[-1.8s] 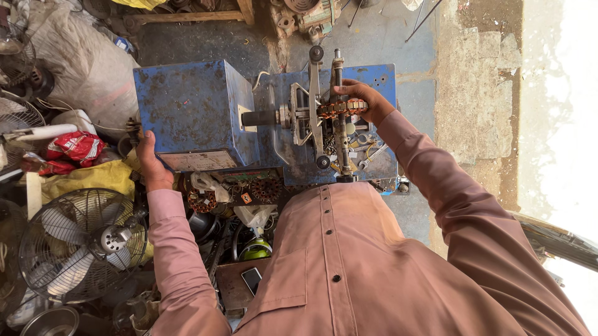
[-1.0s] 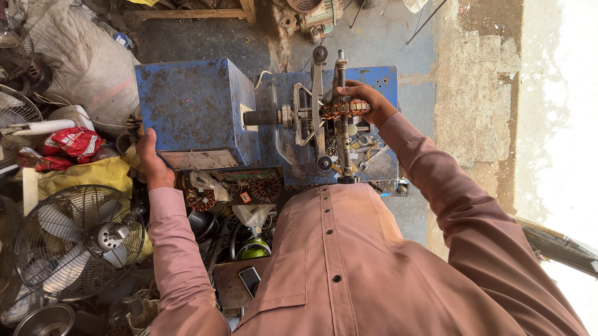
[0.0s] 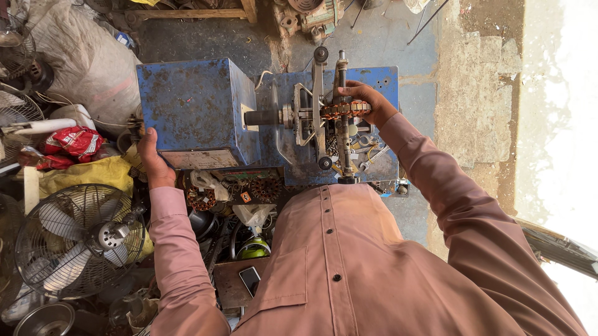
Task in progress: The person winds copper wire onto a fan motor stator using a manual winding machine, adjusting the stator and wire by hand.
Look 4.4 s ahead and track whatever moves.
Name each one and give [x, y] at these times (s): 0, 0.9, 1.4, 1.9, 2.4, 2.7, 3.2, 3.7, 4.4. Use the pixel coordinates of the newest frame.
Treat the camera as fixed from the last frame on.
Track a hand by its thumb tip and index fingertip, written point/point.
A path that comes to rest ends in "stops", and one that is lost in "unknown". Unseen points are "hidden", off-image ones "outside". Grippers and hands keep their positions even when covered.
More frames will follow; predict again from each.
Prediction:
copper-wound fan stator: [346, 110] [347, 110] [346, 109] [345, 111] [346, 111] [346, 110] [346, 109] [347, 111] [365, 112]
right hand: [341, 89]/[344, 84] [341, 89]/[340, 84] [341, 88]/[342, 82] [340, 90]/[344, 84] [340, 89]/[341, 84] [341, 90]/[342, 83] [340, 89]/[341, 83] [345, 89]/[348, 84] [353, 90]/[347, 87]

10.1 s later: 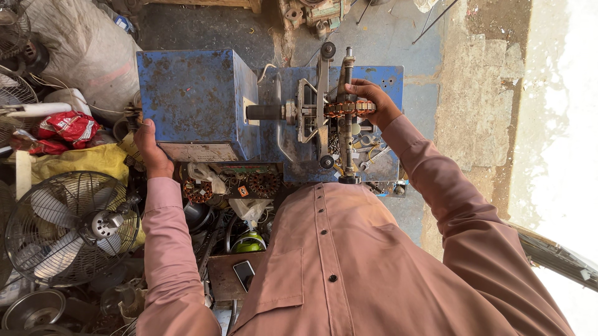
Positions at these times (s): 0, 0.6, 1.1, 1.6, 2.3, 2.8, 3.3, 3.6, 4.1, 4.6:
copper-wound fan stator: [350, 109] [351, 109] [351, 108] [352, 109] [352, 104] [364, 108] [359, 109] [354, 106] [357, 105] [361, 109]
left hand: [146, 122]/[155, 115] [146, 121]/[157, 117] [147, 122]/[156, 116] [148, 122]/[157, 119] [148, 120]/[153, 118] [222, 109]/[222, 108] [345, 91]/[343, 91] [357, 92]/[347, 84] [341, 130]/[345, 125] [330, 123]/[331, 132]
right hand: [348, 85]/[345, 83] [347, 85]/[345, 82] [348, 84]/[344, 81] [348, 84]/[345, 81] [368, 87]/[377, 79] [362, 117]/[392, 93] [379, 107]/[373, 98] [367, 99]/[360, 101] [362, 96]/[359, 95] [352, 130]/[347, 116]

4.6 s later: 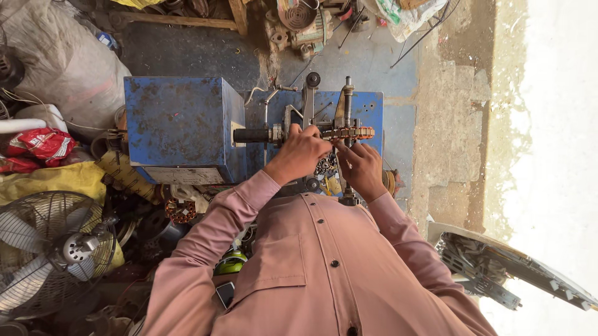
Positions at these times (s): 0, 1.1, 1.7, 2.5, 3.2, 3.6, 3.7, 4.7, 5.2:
copper-wound fan stator: [348, 133] [350, 130] [344, 127] [340, 134] [335, 128] stops
left hand: [318, 147]/[319, 155] [337, 101]/[341, 103] [326, 94]/[341, 90] [329, 97]/[337, 95] [171, 108]/[157, 99] [104, 146]/[114, 136] [108, 146]/[117, 141] [173, 187]/[156, 187] [255, 183]/[258, 184]
right hand: [339, 153]/[334, 140] [379, 127]/[367, 126] [350, 134]/[360, 124] [347, 127]/[338, 130] [345, 104]/[337, 108] [343, 96]/[336, 109] [338, 101]/[332, 108] [335, 105]/[333, 101] [332, 106]/[334, 99]

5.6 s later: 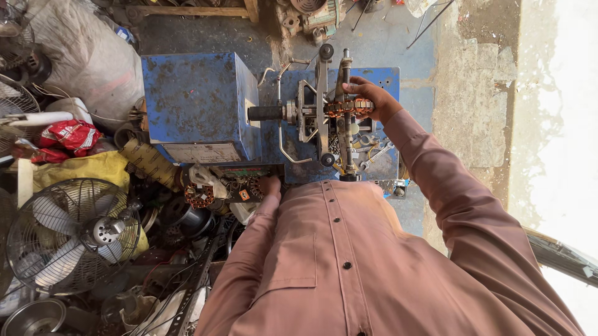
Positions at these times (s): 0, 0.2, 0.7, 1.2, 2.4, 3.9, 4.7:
left hand: [275, 172]/[273, 170] [276, 175]/[273, 174] [135, 146]/[139, 138] [153, 124]/[155, 115] stops

